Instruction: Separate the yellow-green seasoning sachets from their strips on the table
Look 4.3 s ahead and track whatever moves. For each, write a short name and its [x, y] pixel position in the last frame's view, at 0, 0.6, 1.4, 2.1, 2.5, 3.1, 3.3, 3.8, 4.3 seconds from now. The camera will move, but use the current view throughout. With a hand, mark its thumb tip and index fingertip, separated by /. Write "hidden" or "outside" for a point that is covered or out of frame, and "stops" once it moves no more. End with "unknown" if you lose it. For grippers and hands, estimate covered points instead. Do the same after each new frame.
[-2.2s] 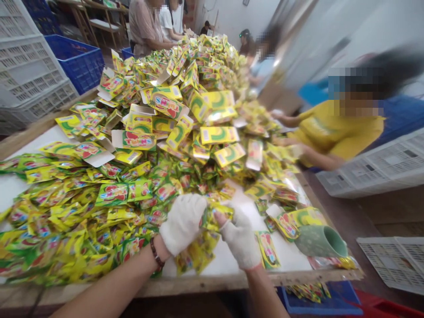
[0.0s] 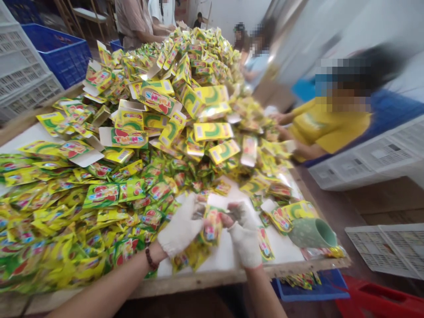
yellow-green carton: [212, 224] [219, 249] [219, 252] [247, 247] stops
bunch of yellow-green sachets: hidden hidden hidden hidden [232, 205] [228, 205] [219, 198] [218, 195] [230, 213]
right hand: [223, 213]/[227, 207] [227, 231]/[221, 229] [228, 236]/[219, 232] [252, 206]/[247, 203] [237, 209]/[231, 206] [231, 205]/[231, 204] [224, 198]/[223, 200] [220, 196]/[220, 199] [231, 209]/[229, 206]

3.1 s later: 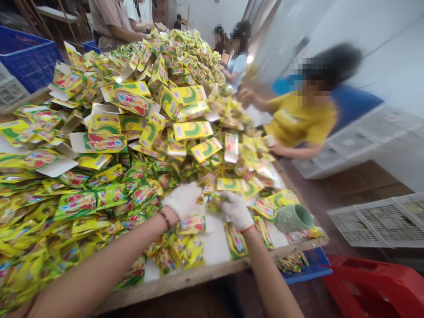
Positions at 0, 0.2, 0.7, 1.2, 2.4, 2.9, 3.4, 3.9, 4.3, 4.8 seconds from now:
yellow-green carton: [191, 225] [191, 225] [191, 225] [194, 224] [194, 222] [195, 219] [192, 220] [197, 216] [199, 218] [199, 210]
bunch of yellow-green sachets: [215, 202] [206, 196] [204, 194] [215, 209] [210, 219] [212, 216] [210, 217] hidden hidden hidden
left hand: [196, 196]/[198, 197] [190, 196]/[194, 197] [199, 200]/[194, 190] [197, 226]/[196, 210] [188, 230]/[194, 218] [192, 224]/[194, 213] [188, 227]/[194, 212] [190, 225]/[196, 211] [203, 225]/[202, 206] [199, 222]/[200, 211]
right hand: [218, 202]/[218, 201] [210, 196]/[210, 197] [206, 194]/[205, 197] [215, 206]/[215, 203] [214, 215]/[209, 217] [209, 214]/[209, 210] [213, 215]/[216, 221] [208, 214]/[206, 222] [202, 216]/[207, 223] [207, 218]/[198, 220]

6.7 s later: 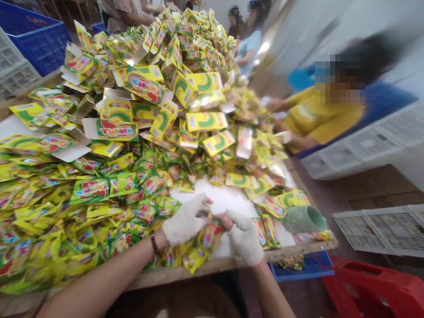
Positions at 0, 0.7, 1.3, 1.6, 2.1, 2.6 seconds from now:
yellow-green carton: [210, 235] [208, 239] [226, 240] stops
bunch of yellow-green sachets: hidden hidden [193, 247] [201, 238] [208, 213] [210, 195]
left hand: [211, 221]/[211, 206] [212, 223]/[215, 225] [186, 231]/[184, 235] [188, 199]/[190, 199] [192, 177]/[188, 178] [200, 191]/[196, 196]
right hand: [220, 217]/[215, 222] [218, 231]/[212, 230] [195, 245]/[201, 243] [206, 235]/[205, 242] [217, 208]/[220, 217] [219, 192]/[217, 196]

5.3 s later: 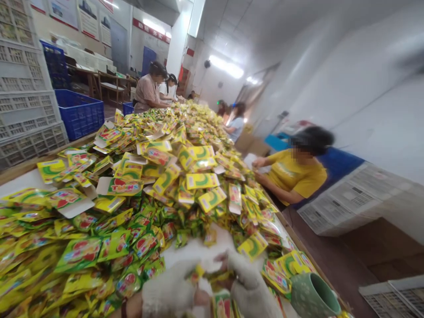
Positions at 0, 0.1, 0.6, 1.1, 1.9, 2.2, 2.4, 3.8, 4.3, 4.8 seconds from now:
yellow-green carton: [195, 274] [190, 261] [195, 268] [199, 279] [199, 274] [200, 272] [201, 273] [199, 302] [201, 282] [201, 289]
bunch of yellow-green sachets: hidden [228, 264] [216, 270] [218, 281] hidden hidden hidden hidden hidden hidden
left hand: [203, 292]/[200, 264] [196, 278]/[194, 254] [191, 271]/[191, 257] [195, 283]/[196, 264] [195, 278]/[196, 260] [202, 279]/[199, 257] [206, 274]/[204, 270] outside/[212, 313] unknown
right hand: [221, 273]/[222, 272] [226, 263]/[228, 258] [213, 265]/[214, 267] [216, 273]/[218, 278] [210, 272]/[206, 276] [201, 281]/[198, 285] [208, 272]/[205, 273] [210, 276]/[199, 260] [208, 262]/[199, 255] [209, 280]/[199, 257]

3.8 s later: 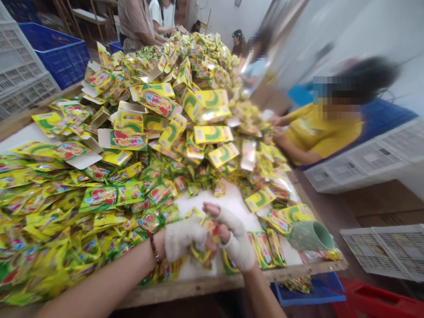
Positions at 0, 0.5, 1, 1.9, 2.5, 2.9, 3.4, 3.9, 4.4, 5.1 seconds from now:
yellow-green carton: [208, 237] [210, 223] [209, 228] hidden hidden hidden hidden [225, 238] hidden hidden
bunch of yellow-green sachets: hidden hidden hidden hidden [196, 190] [196, 197] [205, 205] [202, 257] [209, 215] [237, 176]
right hand: [220, 221]/[207, 208] [217, 209]/[208, 203] [218, 224]/[208, 205] [210, 240]/[209, 237] [203, 197]/[198, 190] [201, 203]/[195, 196] [205, 205]/[206, 215] [213, 263]/[208, 252] [212, 221]/[213, 221] [229, 174]/[232, 168]

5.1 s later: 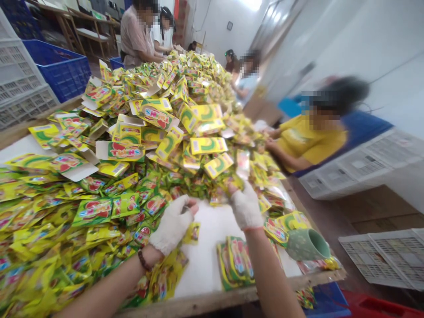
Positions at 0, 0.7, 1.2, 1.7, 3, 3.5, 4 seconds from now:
yellow-green carton: hidden hidden [200, 214] [205, 224] stops
bunch of yellow-green sachets: [233, 186] [215, 166] [215, 213] [227, 225] [224, 227] [223, 224] hidden
left hand: [198, 208]/[197, 208] [202, 209]/[198, 205] [212, 226]/[210, 222] [205, 233]/[198, 213] [204, 231]/[201, 224] [205, 233]/[202, 225] [203, 233]/[202, 222]
right hand: [226, 184]/[228, 178] [214, 160]/[217, 159] [216, 216]/[214, 217] [225, 218]/[225, 222] [223, 225]/[222, 215] [227, 229]/[227, 214] [227, 232]/[223, 228]

